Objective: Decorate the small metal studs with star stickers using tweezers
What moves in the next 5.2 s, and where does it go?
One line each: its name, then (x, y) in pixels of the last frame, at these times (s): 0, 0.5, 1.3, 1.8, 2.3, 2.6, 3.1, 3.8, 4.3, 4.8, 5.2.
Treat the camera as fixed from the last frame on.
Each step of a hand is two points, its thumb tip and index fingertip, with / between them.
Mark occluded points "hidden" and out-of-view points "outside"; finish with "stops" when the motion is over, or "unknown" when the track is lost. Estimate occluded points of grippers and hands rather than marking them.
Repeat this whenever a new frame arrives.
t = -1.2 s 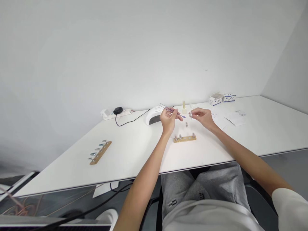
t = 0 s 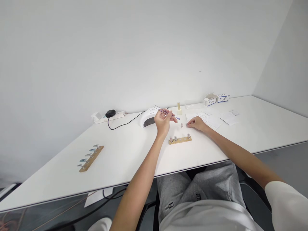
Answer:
purple tweezers: (167, 113) (168, 113) (168, 113) (167, 112) (168, 113) (168, 113) (169, 114) (169, 114) (168, 115) (171, 112) (177, 117)
star sticker sheet: (229, 119) (229, 119) (229, 119) (229, 119) (229, 119) (229, 119) (228, 120) (225, 121) (202, 105) (186, 112) (186, 112)
left hand: (173, 110)/(169, 113) (173, 110)/(169, 113) (173, 110)/(169, 113) (173, 111)/(169, 113) (174, 111)/(170, 113) (174, 111)/(170, 113) (174, 111)/(170, 113) (174, 112)/(171, 114) (173, 112)/(170, 113) (175, 113)/(176, 113) (180, 117)/(182, 118)
right hand: (187, 126)/(187, 125) (188, 126)/(188, 125) (187, 127)/(188, 126) (190, 128)/(189, 125) (214, 113)/(216, 111) (224, 114)/(233, 112) (221, 117)/(229, 112) (220, 116)/(225, 112) (211, 100)/(213, 101) (190, 112)/(193, 111) (187, 115)/(189, 113)

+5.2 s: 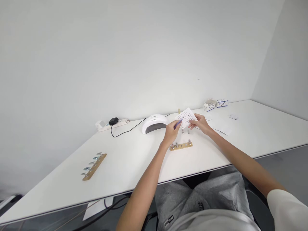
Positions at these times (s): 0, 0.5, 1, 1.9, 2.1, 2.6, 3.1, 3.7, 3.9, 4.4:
right hand: (188, 120)/(190, 118) (187, 120)/(188, 122) (187, 120)/(189, 124) stops

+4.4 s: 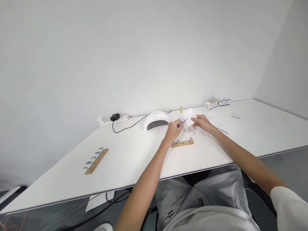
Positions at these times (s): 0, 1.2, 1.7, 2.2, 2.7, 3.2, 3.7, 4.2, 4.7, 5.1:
purple tweezers: (182, 123) (181, 123) (180, 123) (180, 123) (179, 123) (178, 120) (177, 121) (176, 122) stops
small metal stud with nail tip: (190, 130) (190, 130) (190, 130) (190, 130) (190, 130) (190, 130) (190, 129) (189, 129) (190, 121) (189, 121)
star sticker sheet: (188, 117) (187, 117) (187, 117) (186, 118) (188, 116) (209, 118) (211, 121) stops
right hand: (191, 119)/(191, 122) (190, 118)/(192, 122) (189, 118)/(191, 122) (189, 118)/(193, 123) (193, 115)/(195, 120) (206, 119)/(208, 114) (192, 131)/(191, 128) (189, 131)/(190, 129) (190, 123)/(190, 122) (191, 122)/(190, 122)

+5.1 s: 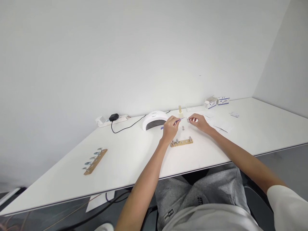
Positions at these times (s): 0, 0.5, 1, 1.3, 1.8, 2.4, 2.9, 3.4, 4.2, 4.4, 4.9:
purple tweezers: (174, 123) (174, 123) (174, 123) (173, 124) (173, 123) (173, 123) (173, 123) (173, 123) (171, 116) (170, 115) (175, 117)
left hand: (180, 120)/(181, 121) (180, 120)/(181, 122) (180, 121)/(182, 122) (180, 121)/(182, 122) (180, 121)/(182, 122) (179, 121)/(181, 124) (178, 121)/(181, 125) (178, 120)/(181, 124) (171, 112)/(168, 112) (170, 112)/(166, 112) (176, 114)/(173, 115)
right hand: (190, 121)/(189, 121) (190, 121)/(188, 121) (189, 121)/(187, 122) (189, 121)/(187, 122) (190, 121)/(187, 122) (189, 122)/(188, 123) (189, 122)/(188, 123) (189, 121)/(188, 123) (187, 124)/(186, 125) stops

